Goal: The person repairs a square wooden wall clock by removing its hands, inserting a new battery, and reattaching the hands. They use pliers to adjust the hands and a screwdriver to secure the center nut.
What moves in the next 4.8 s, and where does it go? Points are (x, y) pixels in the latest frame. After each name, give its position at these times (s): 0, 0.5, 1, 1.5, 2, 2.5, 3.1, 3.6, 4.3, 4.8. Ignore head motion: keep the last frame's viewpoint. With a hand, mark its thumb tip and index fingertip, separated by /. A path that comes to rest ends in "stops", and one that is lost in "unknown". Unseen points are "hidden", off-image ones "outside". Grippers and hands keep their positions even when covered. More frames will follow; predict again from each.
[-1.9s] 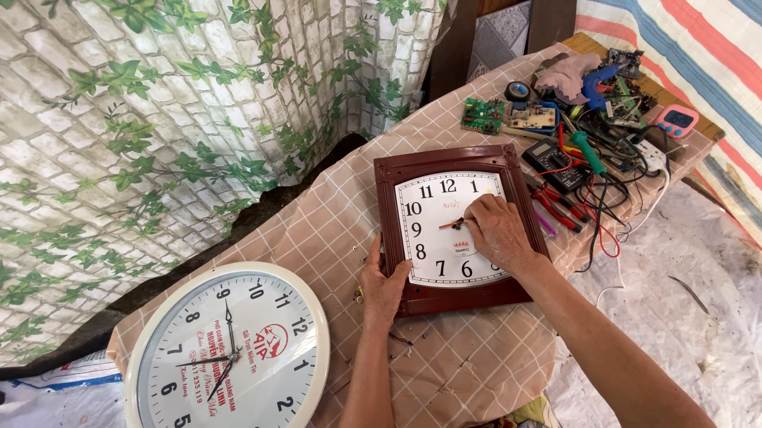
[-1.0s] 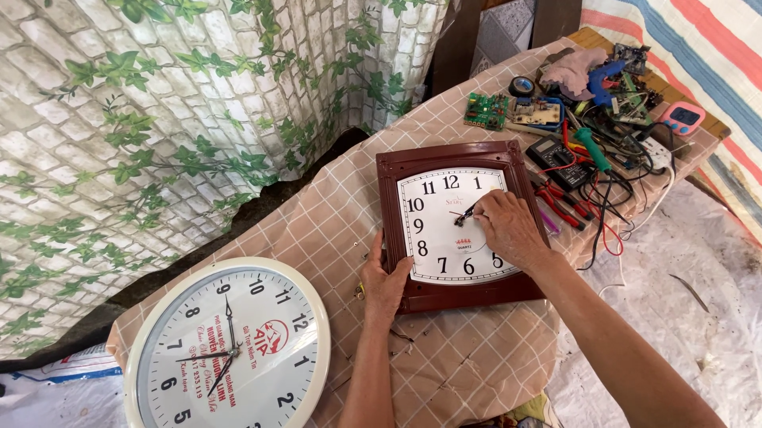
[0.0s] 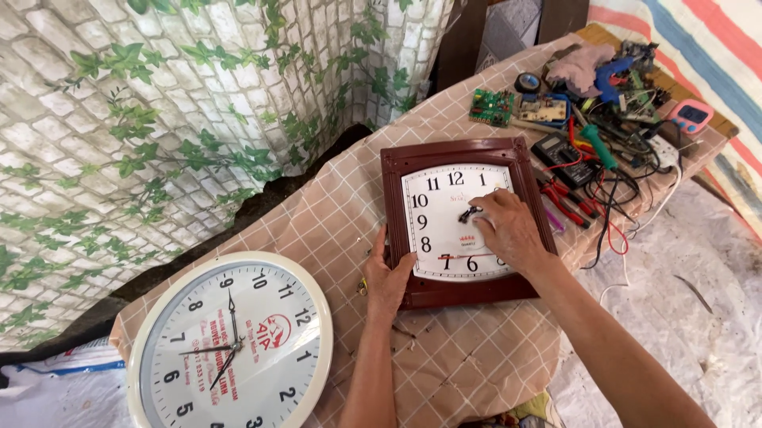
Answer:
left hand: (416, 255)/(386, 227) (417, 254)/(386, 227) (416, 254)/(389, 224) (380, 250)/(366, 226) (446, 231)/(450, 218) (464, 211)/(467, 214) (468, 216)/(471, 214) (469, 219)/(473, 213) (462, 220)/(468, 216) (461, 216)/(465, 212)
right hand: (477, 221)/(472, 208) (477, 209)/(472, 209) (416, 317)/(414, 316) (388, 321)/(395, 325) (479, 284)/(478, 272) (500, 296)/(497, 281) (498, 231)/(486, 218) (487, 216)/(482, 213) (481, 209)/(474, 204) (477, 213)/(477, 207)

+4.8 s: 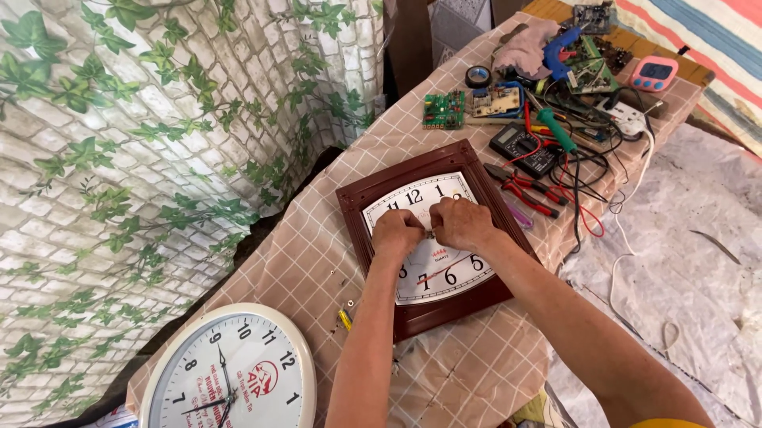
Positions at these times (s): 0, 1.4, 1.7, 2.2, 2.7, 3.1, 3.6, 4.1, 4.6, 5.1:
black minute hand: hidden (434, 249) (434, 254) (434, 255) (433, 255) (431, 256) (426, 246) (420, 236) (415, 227) (415, 226)
left hand: (418, 235)/(423, 230) (424, 234)/(425, 227) (425, 234)/(427, 227) (425, 235)/(424, 228) (421, 237)/(426, 235) (425, 248)/(422, 238) (419, 243)/(423, 239) (419, 239)/(414, 237) (419, 233)/(405, 229) (423, 234)/(407, 228)
right hand: (433, 229)/(434, 222) (442, 240)/(441, 240) (441, 243)/(439, 240) (440, 238)/(437, 231) (440, 235)/(435, 233) (441, 232)/(430, 234) (439, 235)/(432, 235) (441, 235)/(435, 235) stops

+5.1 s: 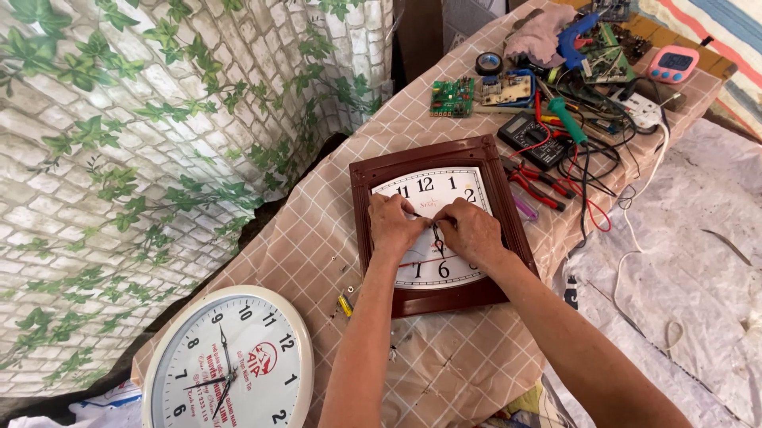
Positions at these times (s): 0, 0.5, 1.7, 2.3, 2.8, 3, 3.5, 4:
left hand: (425, 223)/(409, 216) (425, 223)/(410, 215) (426, 225)/(420, 227) (423, 222)/(420, 221) (425, 218)/(417, 219) (426, 219)/(420, 221) stops
right hand: (444, 223)/(440, 221) (442, 221)/(439, 217) (444, 221)/(440, 219) (446, 221)/(440, 219) (441, 220)/(439, 219) (442, 220)/(428, 203) (438, 220)/(425, 217) (439, 218)/(428, 215)

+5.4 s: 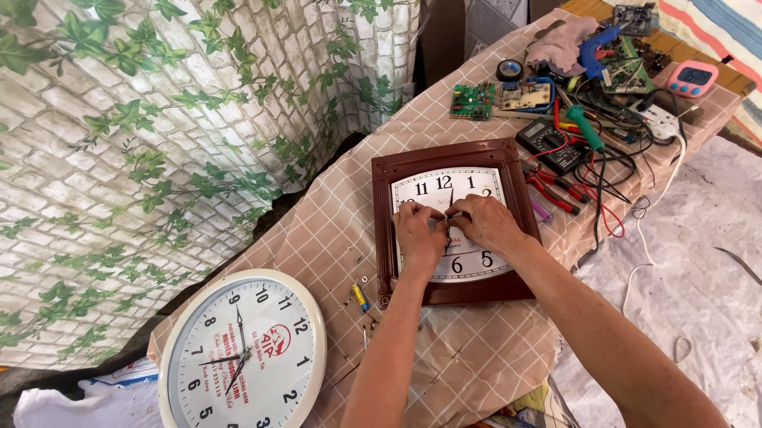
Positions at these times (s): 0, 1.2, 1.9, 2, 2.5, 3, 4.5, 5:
black minute hand: (451, 200) (460, 199) hidden hidden hidden hidden hidden (467, 217)
right hand: (455, 218)/(449, 216) (458, 218)/(453, 218) (457, 218)/(453, 220) (457, 218)/(453, 220) (460, 218)/(457, 220) (461, 219)/(455, 220) (460, 214)/(455, 211) (484, 245)/(476, 234)

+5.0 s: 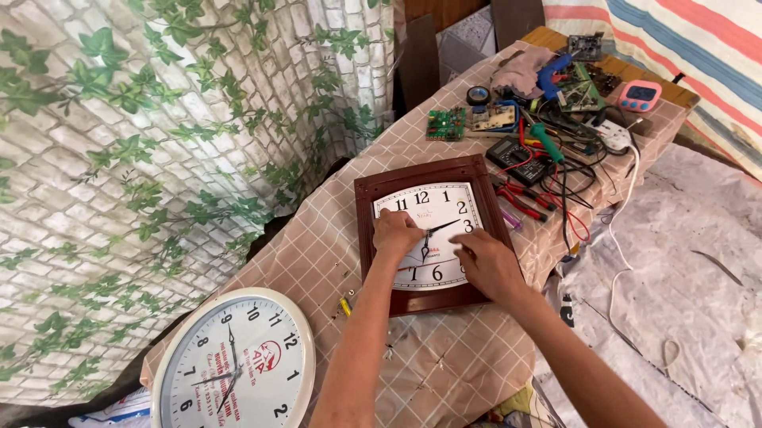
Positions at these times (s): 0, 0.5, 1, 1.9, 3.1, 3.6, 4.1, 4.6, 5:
thin metal tool: hidden (494, 299) (494, 314) (470, 344) hidden hidden hidden hidden hidden
left hand: (424, 236)/(416, 234) (415, 234)/(410, 235) (402, 264)/(396, 258) (366, 344)/(358, 330) (335, 348)/(334, 339) (300, 378)/(301, 366) (354, 378)/(346, 366) (346, 371)/(345, 366) (361, 364)/(359, 353)
right hand: (458, 252)/(450, 243) (487, 292)/(480, 283) (484, 307)/(480, 298) (456, 338)/(451, 327) (402, 367)/(397, 357) (383, 355)/(384, 353) (394, 352)/(391, 348) (393, 349)/(379, 340) (380, 362)/(378, 350)

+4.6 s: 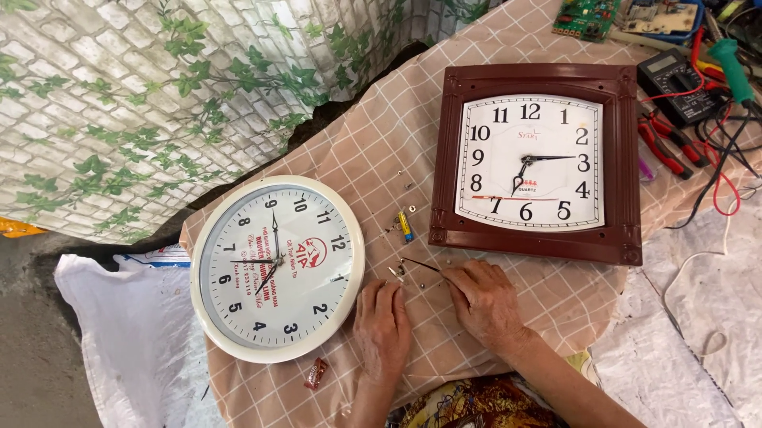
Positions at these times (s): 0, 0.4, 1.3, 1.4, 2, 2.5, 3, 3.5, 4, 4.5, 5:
thin metal tool: hidden hidden (472, 286) (479, 285) (498, 275) (515, 256) (516, 255) (517, 255) (519, 260) (521, 265) (556, 165)
left hand: (399, 292)/(398, 287) (417, 289)/(417, 278) (453, 286)/(458, 282) (458, 284)/(462, 281) (478, 270)/(480, 274) (491, 253)/(495, 256) (483, 251)/(493, 259) (493, 255)/(496, 254) (499, 254)/(504, 256) (507, 261)/(508, 256) (449, 228)/(436, 212)
right hand: (455, 282)/(442, 269) (441, 294)/(442, 281) (484, 287)/(484, 280) (490, 289)/(490, 279) (511, 280)/(511, 273) (541, 260)/(538, 245) (540, 262)/(537, 251) (538, 262)/(536, 253) (526, 266)/(526, 257) (524, 270)/(527, 261) (570, 168)/(569, 166)

